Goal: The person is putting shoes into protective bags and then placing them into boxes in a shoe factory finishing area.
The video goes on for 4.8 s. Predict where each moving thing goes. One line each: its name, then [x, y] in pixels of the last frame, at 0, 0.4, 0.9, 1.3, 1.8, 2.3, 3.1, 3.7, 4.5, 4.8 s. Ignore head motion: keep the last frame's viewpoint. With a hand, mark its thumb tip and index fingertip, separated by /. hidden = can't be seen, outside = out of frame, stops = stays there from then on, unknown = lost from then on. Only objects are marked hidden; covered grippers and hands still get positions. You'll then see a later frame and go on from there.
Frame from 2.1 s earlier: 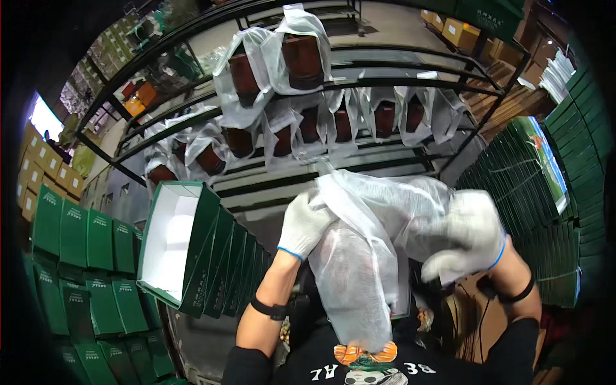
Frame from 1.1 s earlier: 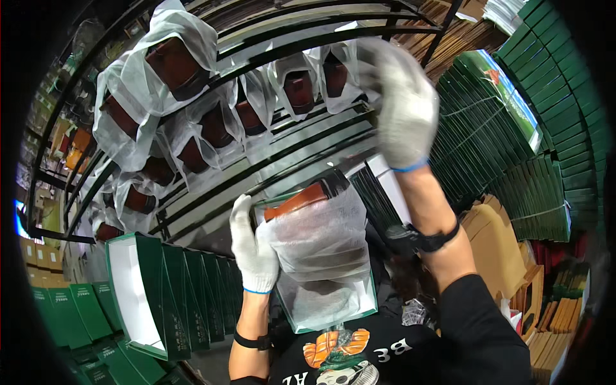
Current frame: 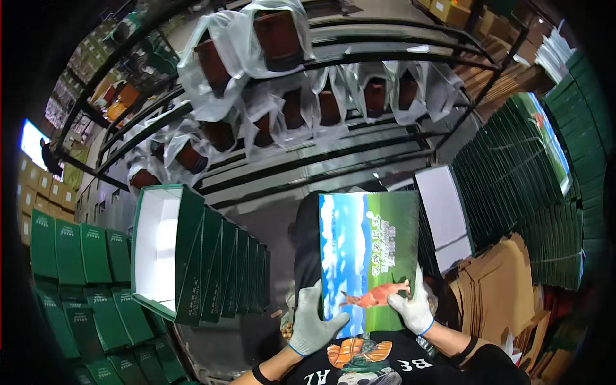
pair of brown shoes in white bags: [245, 50] [245, 50] [245, 50] [249, 50] [253, 49] [414, 143] [358, 259] [358, 257] hidden hidden
green shoe box: [369, 268] [364, 254] [367, 200] hidden hidden hidden hidden hidden hidden hidden
green shoe box: [166, 248] [166, 248] [166, 248] [166, 248] [164, 256] [344, 256] [357, 265] [354, 258] [344, 268] [346, 270]
kangaroo-print box lid: [369, 262] [363, 249] [363, 184] hidden hidden hidden hidden hidden hidden hidden
kangaroo-print box lid: [443, 207] [443, 207] [443, 207] [443, 207] [443, 207] [443, 207] [443, 207] [458, 174] [344, 259] [346, 276]
left hand: [345, 318]/[323, 285] [335, 225]/[315, 199] [294, 168]/[268, 111] unknown
right hand: [386, 302]/[408, 264] [397, 221]/[396, 181] [434, 237]/[429, 158] unknown

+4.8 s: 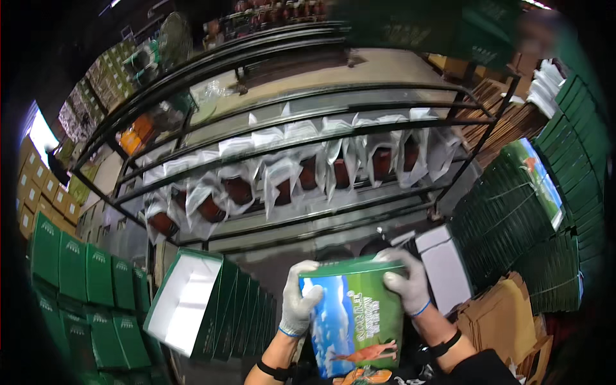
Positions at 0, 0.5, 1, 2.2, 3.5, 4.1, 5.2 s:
pair of brown shoes in white bags: [397, 157] [397, 157] [397, 157] [437, 224] [377, 307] [371, 309] hidden
green shoe box: [354, 313] [340, 277] hidden hidden hidden hidden outside
green shoe box: [188, 300] [188, 300] hidden [204, 296] [367, 322] [366, 301] [307, 261]
kangaroo-print box lid: [354, 318] [336, 264] hidden hidden hidden hidden hidden
kangaroo-print box lid: [445, 269] [445, 269] [445, 269] [445, 269] [445, 269] [447, 264] [307, 258]
left hand: [323, 290]/[316, 271] [293, 236]/[297, 233] unknown
right hand: [384, 279]/[381, 260] [377, 305]/[382, 266] unknown

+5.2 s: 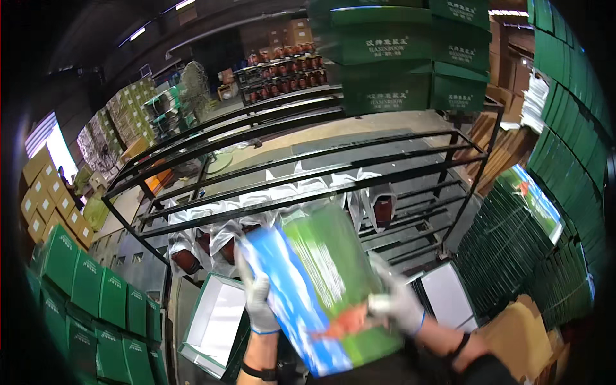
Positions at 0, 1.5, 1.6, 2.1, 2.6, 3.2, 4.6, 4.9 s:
pair of brown shoes in white bags: hidden [387, 307] [388, 309] [369, 320] [379, 326] hidden hidden hidden
pair of brown shoes in white bags: hidden [308, 228] [308, 228] [308, 228] [308, 228] [308, 228] [361, 230] [420, 272]
green shoe box: [318, 294] hidden hidden hidden hidden [290, 104] stops
green shoe box: [216, 322] [216, 322] [216, 322] [216, 322] [371, 339] [371, 347] hidden hidden
green shoe box: hidden [223, 335] [223, 335] [223, 335] [223, 335] [223, 335] [236, 308] [370, 332]
kangaroo-print box lid: [316, 287] hidden hidden hidden hidden [290, 70] hidden hidden
kangaroo-print box lid: [448, 296] [448, 296] [448, 296] [448, 296] [459, 266] [365, 345] hidden hidden
left hand: [266, 279]/[270, 263] [342, 297]/[342, 286] [345, 292]/[340, 288] [356, 301]/[353, 277] [352, 327]/[343, 308] [338, 307]/[335, 292] [253, 352]/[258, 344] [338, 309]/[333, 290]
right hand: [367, 300]/[365, 257] [417, 331]/[416, 299] [416, 309]/[419, 287] [432, 270]/[433, 266] [488, 292]/[469, 300] [392, 298]/[391, 277] [388, 221]/[388, 222] [457, 290]/[461, 279]

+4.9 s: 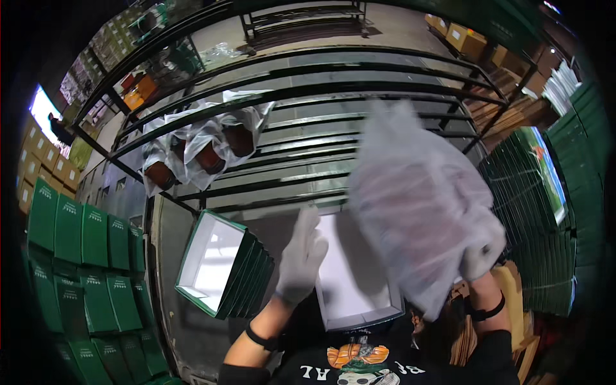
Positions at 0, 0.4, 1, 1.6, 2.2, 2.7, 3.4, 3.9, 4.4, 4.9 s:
pair of brown shoes in white bags: [419, 207] [388, 253] [355, 272] hidden hidden hidden hidden hidden hidden hidden
pair of brown shoes in white bags: [223, 147] [223, 147] [223, 147] [223, 147] [223, 147] [223, 147] [223, 147] [214, 145] [415, 170] [390, 253]
green shoe box: [356, 269] [363, 285] [353, 268] [355, 282] [353, 264] [354, 251] hidden hidden hidden hidden
green shoe box: [212, 262] [212, 262] [212, 262] [212, 262] [212, 262] [212, 262] [212, 262] [207, 270] [334, 266] [350, 280]
kangaroo-print box lid: [429, 249] [430, 248] [432, 247] [353, 272] [351, 256] [353, 241] hidden hidden hidden hidden
left hand: [320, 238]/[315, 214] [332, 224]/[324, 217] [368, 247]/[365, 221] [327, 274]/[305, 238] [324, 235]/[313, 211] [329, 254]/[315, 222] unknown
right hand: [462, 239]/[466, 226] [420, 243]/[418, 233] [422, 292]/[427, 268] [380, 269]/[392, 229] [384, 222]/[378, 203] [376, 274]/[384, 241] outside [210, 150]/[220, 145] [450, 169]/[446, 176] [420, 244]/[421, 237]

